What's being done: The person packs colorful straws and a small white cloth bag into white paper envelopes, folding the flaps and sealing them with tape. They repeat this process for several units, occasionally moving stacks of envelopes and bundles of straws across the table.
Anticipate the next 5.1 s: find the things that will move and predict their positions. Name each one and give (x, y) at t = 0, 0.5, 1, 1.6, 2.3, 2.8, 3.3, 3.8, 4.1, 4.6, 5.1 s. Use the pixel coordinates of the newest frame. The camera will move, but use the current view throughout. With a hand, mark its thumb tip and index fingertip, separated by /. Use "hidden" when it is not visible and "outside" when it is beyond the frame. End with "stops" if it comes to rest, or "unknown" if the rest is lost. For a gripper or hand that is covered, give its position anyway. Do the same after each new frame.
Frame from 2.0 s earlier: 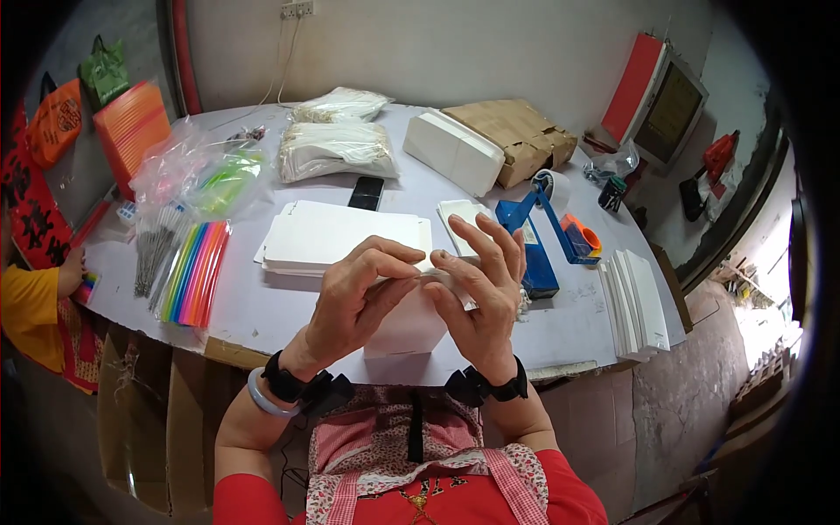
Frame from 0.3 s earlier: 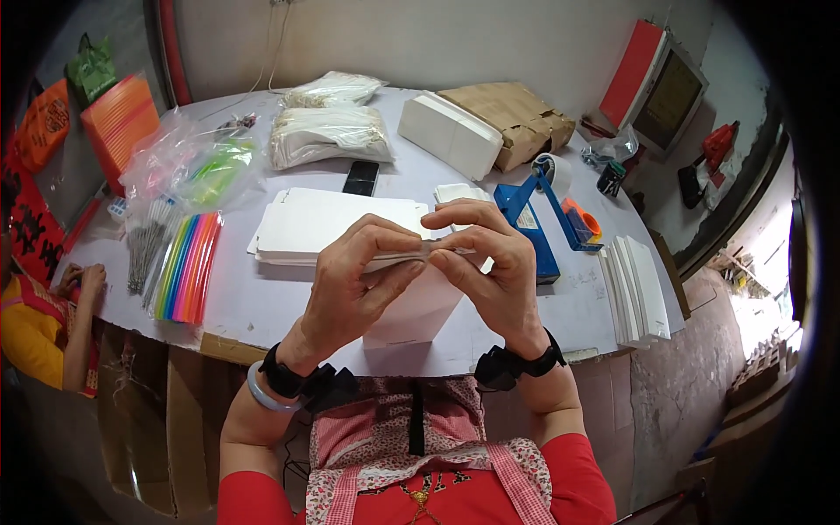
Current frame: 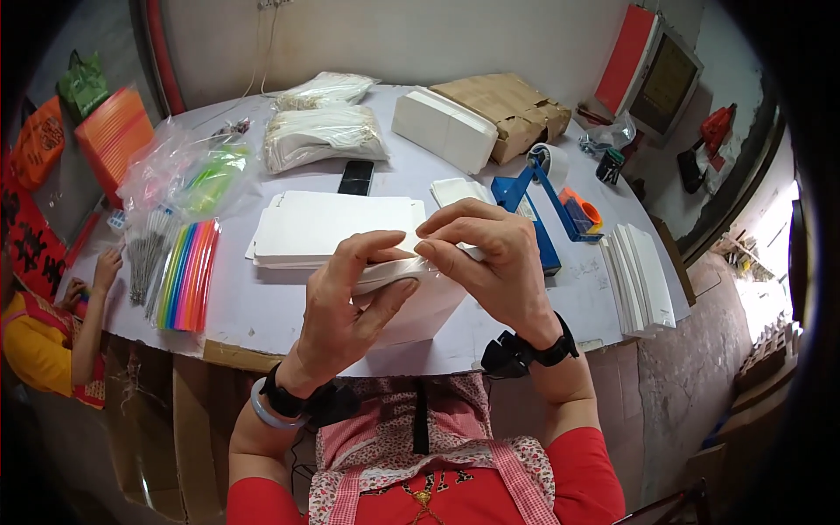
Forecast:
white paper envelope: (415, 301) (414, 302) (413, 295) (411, 306) (472, 271) (407, 291) (513, 264) (659, 286) (656, 275) stops
left hand: (412, 286)/(404, 241) (415, 296)/(400, 233) (409, 282)/(380, 212) (420, 291)/(389, 218) (454, 312)/(428, 286) (403, 299)/(389, 284) (479, 334)/(481, 301) (429, 292)/(428, 278) (338, 240)/(321, 214) (352, 248)/(331, 221) (348, 246)/(327, 216)
right hand: (424, 247)/(428, 238) (426, 315)/(431, 252) (439, 296)/(477, 202) (433, 304)/(428, 282) (475, 295)/(479, 266) (435, 281)/(437, 229) (582, 355)/(570, 345) (674, 326)/(674, 331) (654, 299)/(653, 289) (415, 228)/(421, 210) (403, 205)/(412, 195)

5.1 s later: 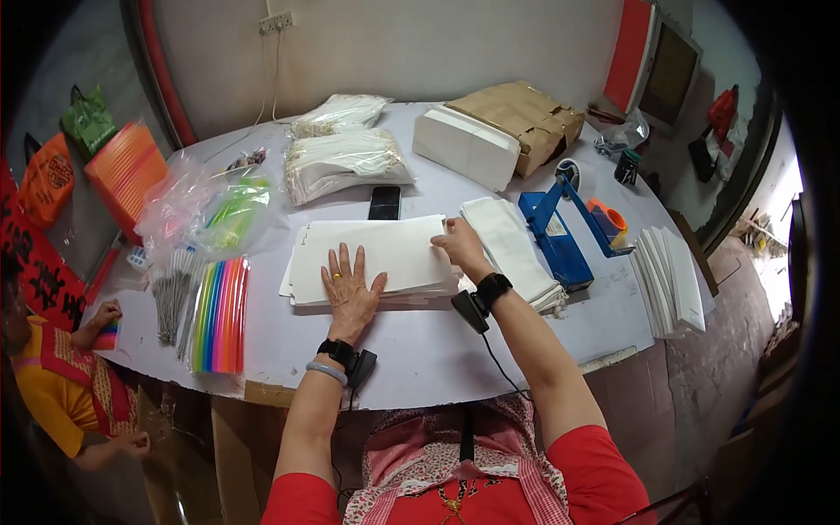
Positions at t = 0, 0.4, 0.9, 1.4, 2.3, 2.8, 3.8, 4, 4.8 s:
white paper envelope: (373, 259) (398, 284) (457, 448) (443, 380) (428, 376) (455, 378) (460, 332) (472, 340) (474, 349)
left hand: (385, 278)/(361, 249) (395, 309)/(372, 255) (461, 455)/(458, 421) (440, 351)/(430, 359) (413, 422)/(408, 377) (438, 389)/(432, 376) (413, 327)/(401, 300) (419, 330)/(412, 307) (437, 319)/(432, 301)
right hand: (438, 233)/(445, 222) (494, 289)/(483, 273) (515, 429)/(504, 429) (493, 364)/(506, 339) (462, 384)/(465, 349) (530, 369)/(553, 337) (513, 308)/(521, 277) (534, 311)/(540, 291) (526, 312)/(529, 292)

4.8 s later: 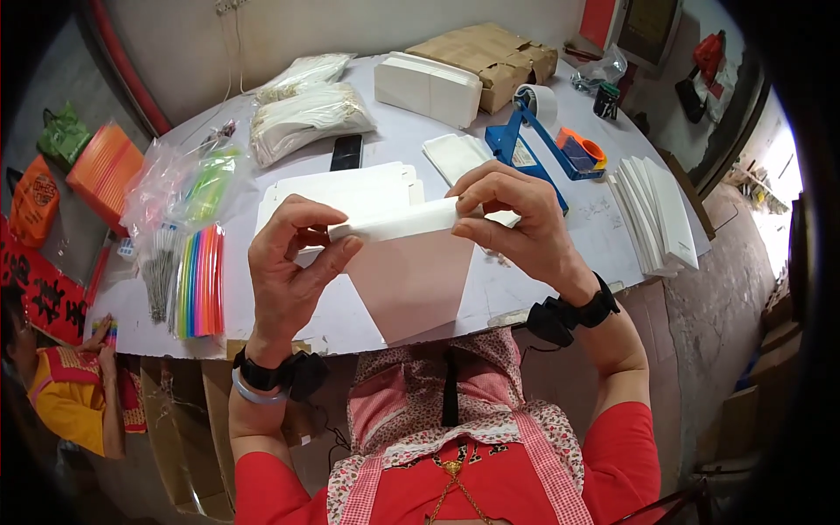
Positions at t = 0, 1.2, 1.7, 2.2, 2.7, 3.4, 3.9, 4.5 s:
white paper envelope: (409, 273) (410, 269) (410, 274) (409, 276) (411, 280) (424, 276) (431, 250) (436, 252)
left hand: (350, 238)/(342, 220) (352, 228)/(348, 225) (359, 255)/(351, 242) (355, 251)/(346, 233) (370, 257)/(372, 238) (374, 261)/(355, 247) (363, 215)/(351, 210) (372, 222)/(359, 220)
right hand: (457, 228)/(457, 206) (453, 205)/(454, 207) (462, 231)/(464, 214) (440, 235)/(471, 224) (452, 263)/(472, 237) (467, 257)/(465, 230) (579, 154)/(577, 169) (595, 185)/(596, 197)

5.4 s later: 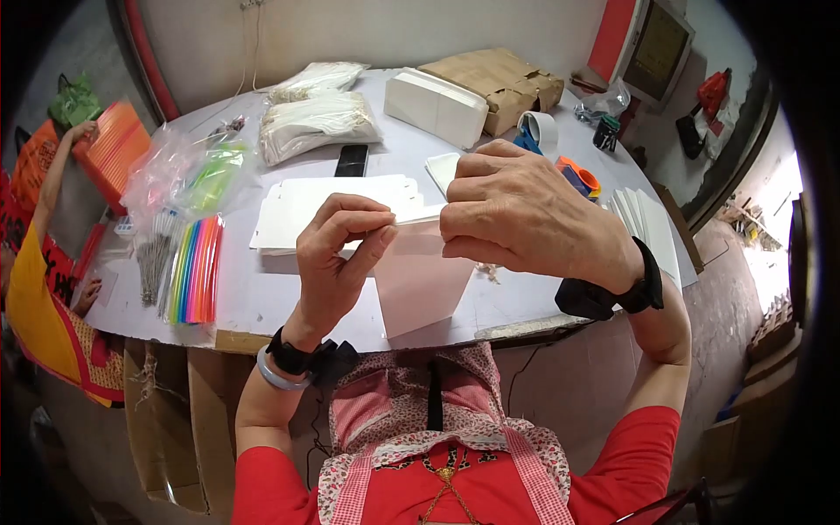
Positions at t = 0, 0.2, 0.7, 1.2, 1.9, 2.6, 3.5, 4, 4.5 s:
white paper envelope: (420, 273) (421, 272) (422, 276) (425, 280) (419, 276) (496, 274) (382, 331) (372, 340) (372, 340)
pack of colorful straws: (194, 269) (194, 269) (194, 269) (194, 269) (194, 269) (194, 269) (200, 268) (440, 227) (484, 238)
small white cloth bag: (445, 171) (445, 171) (445, 171) (445, 171) (445, 171) (445, 171) (445, 171) (445, 171) (473, 163)
left hand: (390, 231)/(387, 219) (385, 227)/(387, 218) (398, 242)/(386, 224) (396, 254)/(383, 240) (395, 236)/(380, 233) (437, 275)/(435, 263) (182, 289)/(178, 292) (385, 205)/(393, 218) (427, 169)/(424, 164)
right hand: (447, 251)/(464, 231) (449, 238)/(464, 218) (449, 220)/(462, 207) (515, 166)/(514, 150) (437, 240)/(464, 208) (484, 303)/(476, 276) (367, 356)/(351, 319) (468, 217)/(462, 201) (504, 237)/(504, 225)

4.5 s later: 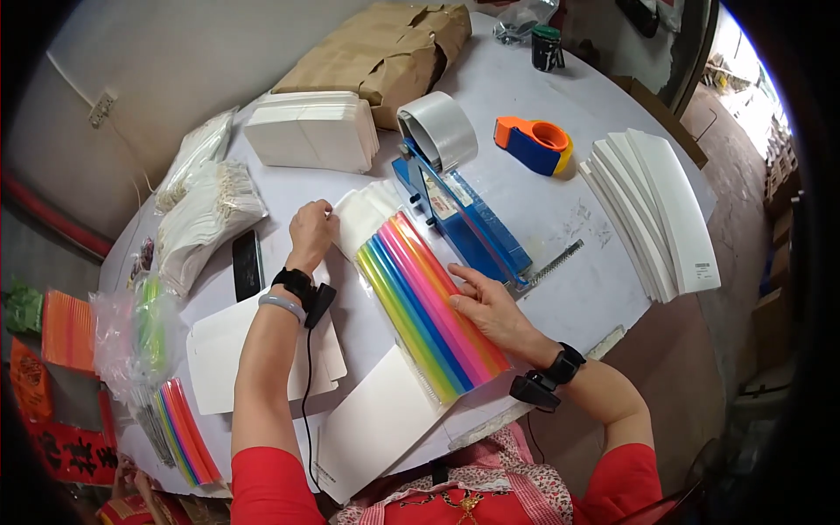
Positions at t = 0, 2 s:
white paper envelope: (383, 421) (376, 394)
pack of colorful straws: (428, 307) (528, 372)
small white cloth bag: (367, 215) (452, 336)
left hand: (335, 218)/(330, 211) (360, 476)/(337, 425)
right hand: (453, 299)/(452, 269) (465, 345)/(485, 311)

